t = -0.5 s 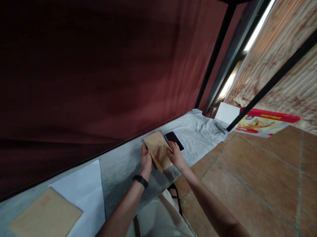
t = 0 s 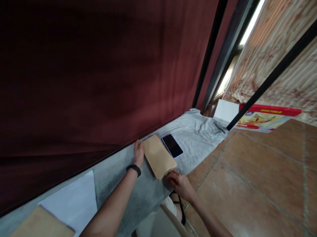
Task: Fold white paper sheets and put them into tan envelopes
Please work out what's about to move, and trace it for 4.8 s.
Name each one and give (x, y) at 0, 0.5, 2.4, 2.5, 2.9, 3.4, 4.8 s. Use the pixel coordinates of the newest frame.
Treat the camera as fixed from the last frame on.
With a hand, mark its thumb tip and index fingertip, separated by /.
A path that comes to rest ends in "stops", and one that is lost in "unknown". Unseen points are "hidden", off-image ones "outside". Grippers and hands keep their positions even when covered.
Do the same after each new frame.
left hand: (142, 142)/(140, 139) (147, 134)/(150, 137) unknown
right hand: (173, 182)/(167, 182) (170, 181)/(165, 183) (176, 165)/(174, 159) (177, 165)/(174, 159) (176, 164)/(173, 161) (177, 164)/(173, 161) (175, 173)/(172, 164)

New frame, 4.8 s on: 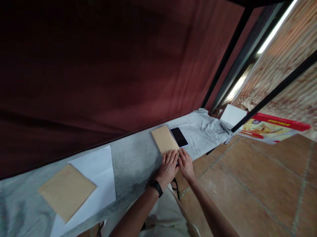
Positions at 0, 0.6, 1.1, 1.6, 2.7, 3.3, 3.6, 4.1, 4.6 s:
thin pile of tan envelopes: (67, 192) (67, 192) (67, 192) (67, 192) (70, 190) (62, 203) (66, 200) (74, 194) (72, 197)
white paper sheet: (94, 180) (94, 180) (94, 180) (94, 180) (87, 183) (126, 169) (125, 171) (122, 172) (120, 167)
left hand: (179, 167)/(178, 155) (164, 185)/(163, 171) (152, 187)/(150, 174) (150, 190)/(148, 176) (58, 201)/(53, 206) (45, 212)/(39, 217) (47, 210)/(41, 214) (63, 200)/(61, 199) (140, 166)/(137, 156)
right hand: (179, 158)/(178, 151) (172, 173)/(167, 166) (157, 177)/(151, 171) (152, 171)/(146, 167) (111, 181)/(107, 185) (149, 161)/(149, 165) (147, 161)/(146, 164) (148, 164)/(145, 156) (139, 176)/(137, 166)

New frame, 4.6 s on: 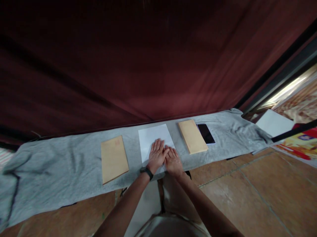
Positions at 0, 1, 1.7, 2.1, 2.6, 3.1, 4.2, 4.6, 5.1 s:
left hand: (167, 150)/(164, 141) (171, 143)/(174, 137) (163, 136)/(163, 130) (153, 158)/(152, 148) (153, 158)/(151, 147) (153, 157)/(151, 147) (154, 169)/(150, 158) (168, 152)/(166, 144) (147, 147)/(143, 140)
right hand: (164, 158)/(163, 149) (163, 157)/(163, 148) (163, 157)/(163, 148) (162, 153)/(161, 145) (162, 137)/(161, 131) unknown

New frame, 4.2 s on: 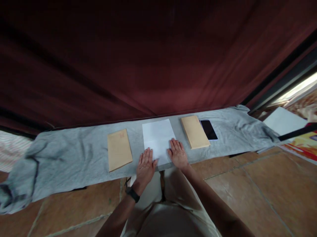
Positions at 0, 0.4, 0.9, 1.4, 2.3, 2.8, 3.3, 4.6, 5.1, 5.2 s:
white paper sheet: (159, 142) (159, 142) (159, 142) (159, 142) (160, 141) (160, 149) (159, 142) (158, 137) stops
left hand: (156, 161)/(152, 151) (170, 146)/(168, 138) (150, 141)/(146, 134) (157, 167)/(156, 156) (154, 162)/(158, 159) (151, 169)/(155, 168) (143, 138)/(152, 142) (147, 136)/(146, 138) (147, 136)/(144, 135) (147, 136)/(144, 135)
right hand: (168, 150)/(170, 141) (169, 150)/(170, 141) (168, 150)/(170, 141) (168, 150)/(170, 141) (176, 159)/(175, 151) (178, 161)/(174, 160) (175, 147)/(173, 149) (172, 133)/(175, 136) stops

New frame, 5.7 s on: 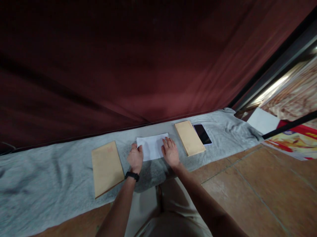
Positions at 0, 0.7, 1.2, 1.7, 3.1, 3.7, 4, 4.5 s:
left hand: (140, 147)/(137, 147) (141, 148)/(138, 145) (157, 149)/(154, 142) (154, 151)/(153, 142) (148, 147)/(141, 140) stops

